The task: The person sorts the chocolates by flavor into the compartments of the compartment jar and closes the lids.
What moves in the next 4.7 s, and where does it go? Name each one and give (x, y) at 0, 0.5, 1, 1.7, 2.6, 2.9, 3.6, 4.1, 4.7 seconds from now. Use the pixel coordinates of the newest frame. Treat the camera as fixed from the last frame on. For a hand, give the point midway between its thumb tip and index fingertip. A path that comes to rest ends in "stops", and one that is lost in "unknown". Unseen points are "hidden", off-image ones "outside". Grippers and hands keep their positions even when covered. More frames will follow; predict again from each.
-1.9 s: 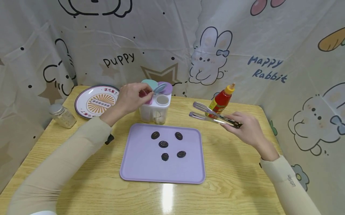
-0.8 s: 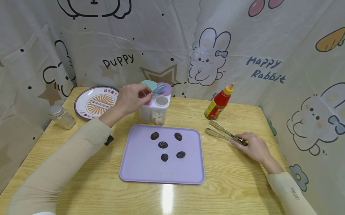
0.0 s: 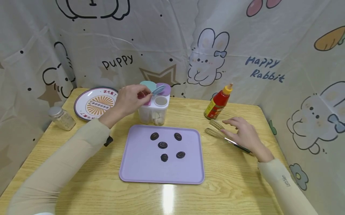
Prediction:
compartment jar with pastel flip lids: (154, 106) (154, 105) (154, 105) (154, 106) (154, 106) (154, 106) (154, 106) (158, 104) (161, 105)
left hand: (151, 95) (151, 97) (152, 98) (153, 102) (154, 105) (154, 106) (147, 98) (152, 103) (156, 105)
right hand: (220, 126) (185, 107) (169, 94) (164, 103) (164, 108) (164, 108) (164, 108) (172, 102) (176, 101)

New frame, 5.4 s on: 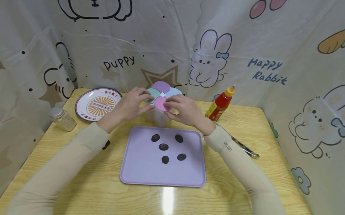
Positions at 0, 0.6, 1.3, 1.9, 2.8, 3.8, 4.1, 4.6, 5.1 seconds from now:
metal tongs: (237, 143) (237, 143) (237, 143) (237, 143) (237, 143) (228, 137) (227, 137) (208, 143) (199, 144)
left hand: (154, 104) (155, 104) (155, 104) (158, 97) (158, 93) stops
right hand: (165, 109) (165, 109) (166, 103) (170, 95) (210, 126) (234, 144) (232, 142) (216, 147) (207, 148)

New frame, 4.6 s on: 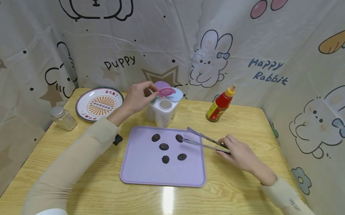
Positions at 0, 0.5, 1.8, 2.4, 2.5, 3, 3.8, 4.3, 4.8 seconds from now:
metal tongs: (209, 143) (200, 143) (191, 111) (187, 107) (187, 107) (193, 117) (202, 153) (203, 160) (202, 160)
oval dark chocolate: (180, 139) (180, 139) (167, 104) (165, 102) (165, 106) (162, 123) stops
right hand: (216, 147) (208, 148) (202, 118) (199, 113) (199, 113) (207, 123) (213, 155) (213, 163) (212, 163)

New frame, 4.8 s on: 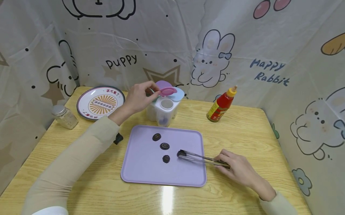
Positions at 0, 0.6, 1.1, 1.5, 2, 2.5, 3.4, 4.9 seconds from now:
metal tongs: (204, 159) (203, 149) (199, 125) (194, 108) (190, 104) (193, 106) (189, 140) (188, 147)
oval dark chocolate: (182, 154) (179, 144) (175, 120) (169, 103) (166, 104) hidden hidden hidden
right hand: (213, 163) (212, 152) (211, 130) (205, 114) (201, 109) (204, 111) (199, 143) (196, 150)

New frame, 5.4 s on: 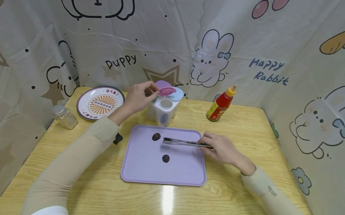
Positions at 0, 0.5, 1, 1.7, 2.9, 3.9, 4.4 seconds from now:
metal tongs: (189, 143) (193, 114) (190, 105) (192, 125) (191, 157) (190, 158) (195, 144)
oval swirled dark chocolate: (167, 141) (169, 109) (167, 102) hidden hidden hidden hidden
round fluted dark chocolate: (166, 158) (166, 158) (166, 158) (166, 158) (166, 158) (166, 157) (169, 141)
right hand: (198, 146) (204, 120) (199, 110) (206, 130) (201, 159) (200, 160) (204, 147)

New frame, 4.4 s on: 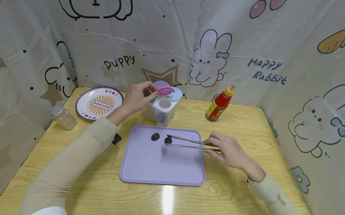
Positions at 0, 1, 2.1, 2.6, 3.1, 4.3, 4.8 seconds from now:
metal tongs: (194, 144) (191, 107) (193, 115) (186, 134) (180, 135) (178, 139) (187, 133)
round fluted dark chocolate: (168, 141) (166, 103) hidden hidden hidden hidden hidden
oval dark chocolate: (155, 137) (155, 137) (155, 137) (155, 137) (155, 137) (155, 141) (163, 131)
right hand: (203, 147) (202, 112) (204, 121) (197, 137) (189, 136) (188, 140) (199, 136)

